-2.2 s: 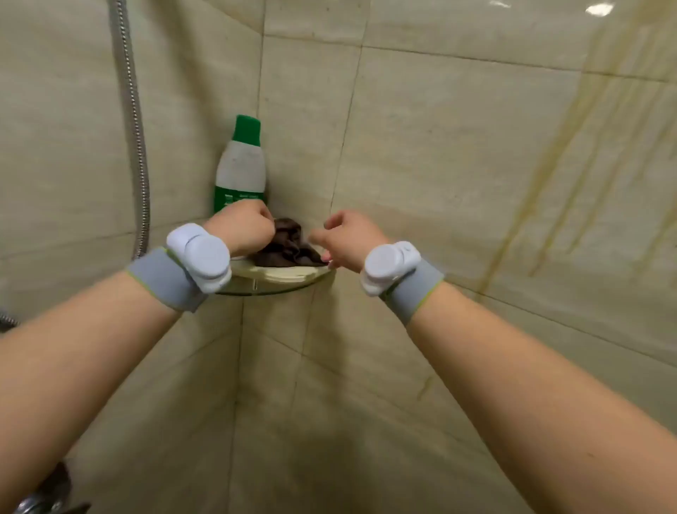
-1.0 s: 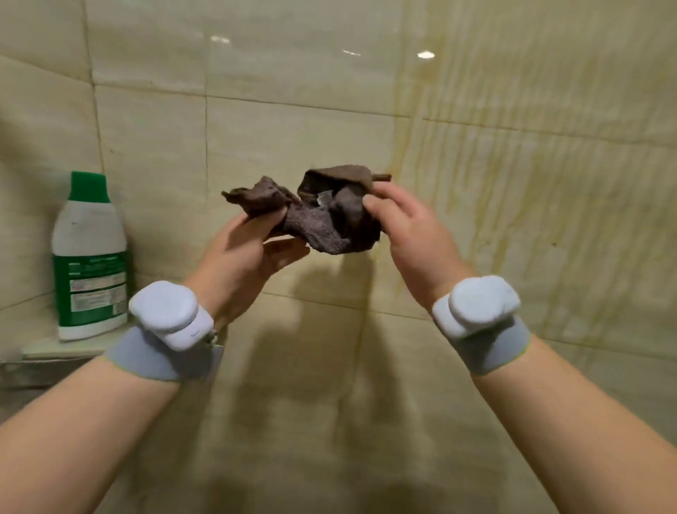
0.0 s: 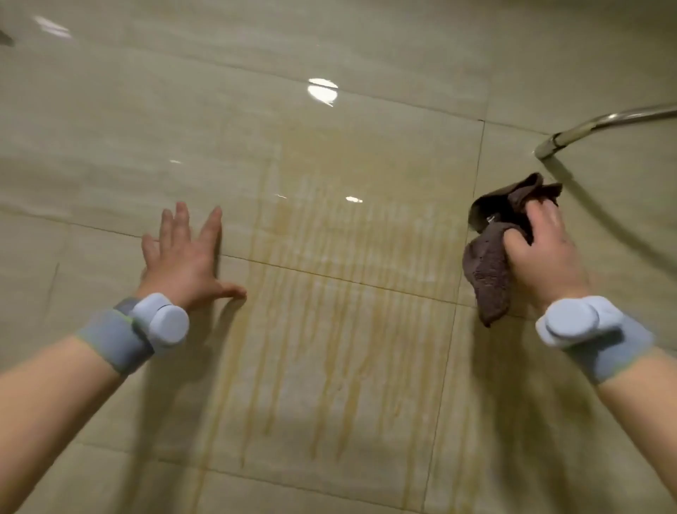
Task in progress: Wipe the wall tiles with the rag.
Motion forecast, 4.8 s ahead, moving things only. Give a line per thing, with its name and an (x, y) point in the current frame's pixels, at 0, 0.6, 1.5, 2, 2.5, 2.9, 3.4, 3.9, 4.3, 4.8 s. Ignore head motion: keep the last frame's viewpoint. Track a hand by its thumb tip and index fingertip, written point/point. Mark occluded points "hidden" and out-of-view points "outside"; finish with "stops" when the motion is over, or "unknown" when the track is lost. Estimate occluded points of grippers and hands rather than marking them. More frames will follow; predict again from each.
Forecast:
dark brown rag: (502, 235) (299, 174) (330, 125) (221, 286) (331, 202) (421, 206) (285, 241) (495, 270) (549, 282) (578, 305)
left hand: (252, 289)/(217, 203) (252, 295)/(222, 215) (214, 312)/(199, 220) (208, 308)/(168, 230) (215, 311)/(170, 232) (217, 310)/(173, 231) (242, 313)/(227, 238) (327, 324)/(299, 243) (329, 327)/(302, 242) (396, 333)/(359, 242)
right hand: (504, 230)/(511, 218) (287, 194)/(305, 166) (324, 133)/(341, 120) (232, 316)/(206, 270) (335, 222)/(332, 186) (395, 228)/(416, 214) (277, 257)/(287, 228) (483, 278)/(500, 260) (528, 291)/(544, 274) (572, 310)/(575, 292)

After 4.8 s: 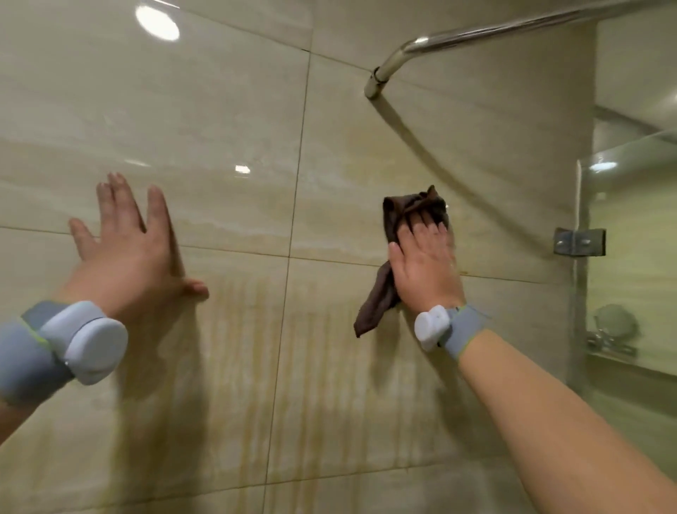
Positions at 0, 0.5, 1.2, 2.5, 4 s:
dark brown rag: (402, 238) (490, 198) (409, 180) (191, 228) (418, 335)
left hand: (213, 292)/(150, 186) (212, 290)/(151, 184) (213, 288)/(151, 185) (8, 365)/outside (201, 377)/(176, 272)
right hand: (396, 244)/(402, 228) (477, 202)/(489, 192) (405, 189)/(409, 178) (169, 240)/(187, 219) (410, 347)/(415, 330)

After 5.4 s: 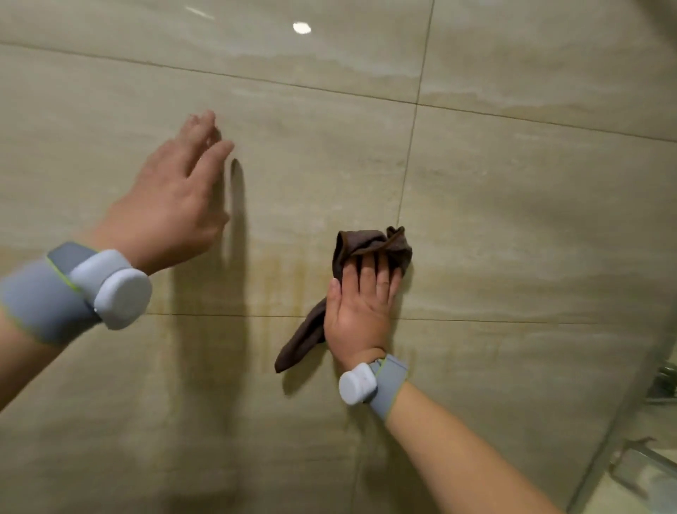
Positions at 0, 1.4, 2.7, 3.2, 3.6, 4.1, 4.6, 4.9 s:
dark brown rag: (358, 270) (168, 358) (527, 357) (368, 387) (379, 383) (369, 438) (343, 481) (324, 353)
left hand: (227, 215)/(226, 139) (28, 237)/(70, 165) (247, 302)/(269, 213) (255, 305)/(269, 213) (257, 303)/(266, 212) (253, 300)/(260, 224) (295, 358)/(335, 318) (291, 347)/(318, 314)
right hand: (337, 279)/(348, 262) (190, 386)/(162, 367) (506, 365)/(529, 348) (364, 433)/(347, 397) (403, 424)/(376, 399) (394, 474)/(374, 461) outside/(348, 498) (332, 402)/(310, 365)

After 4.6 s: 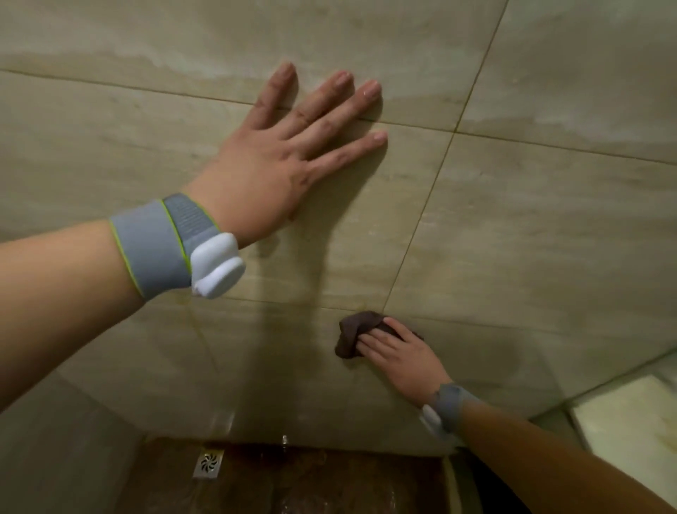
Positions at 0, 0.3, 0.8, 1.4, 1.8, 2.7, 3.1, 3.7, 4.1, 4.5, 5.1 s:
dark brown rag: (362, 332) (354, 187) (273, 273) (209, 336) (214, 336) (304, 131) (266, 299) (292, 253) (217, 194) (148, 253) (167, 297)
left hand: (309, 182)/(377, 125) (304, 165)/(350, 111) (270, 259)/(289, 246) (177, 267)/(211, 276) (208, 333)/(230, 304) (113, 236)/(69, 128) (122, 237)/(83, 124) (125, 237)/(78, 124) (50, 242)/(36, 158) (34, 253)/(39, 176) (85, 318)/(69, 262)
right hand: (388, 369)/(366, 346) (359, 251)/(333, 201) (302, 278)/(293, 221) (238, 314)/(244, 320) (214, 356)/(249, 271) (300, 137)/(317, 94) (271, 327)/(262, 308) (299, 260)/(297, 233) (220, 195)/(220, 148) (159, 270)/(140, 245) (177, 307)/(160, 289)

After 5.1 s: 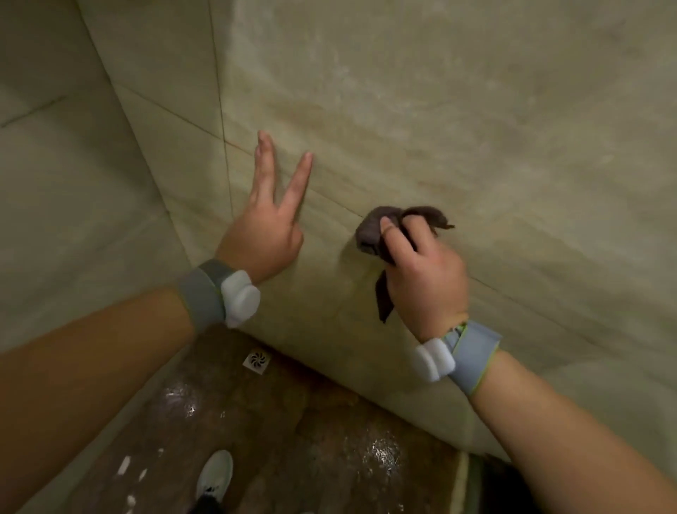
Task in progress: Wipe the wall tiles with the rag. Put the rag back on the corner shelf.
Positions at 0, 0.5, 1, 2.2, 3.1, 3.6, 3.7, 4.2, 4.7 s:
dark brown rag: (391, 235) (338, 308) (335, 328) outside outside (601, 341) (676, 316) hidden hidden
left hand: (290, 220)/(307, 152) (297, 224)/(296, 161) (303, 226)/(301, 161) outside outside outside outside unknown
right hand: (399, 252)/(386, 224) (348, 340)/(336, 318) (337, 337)/(331, 325) unknown

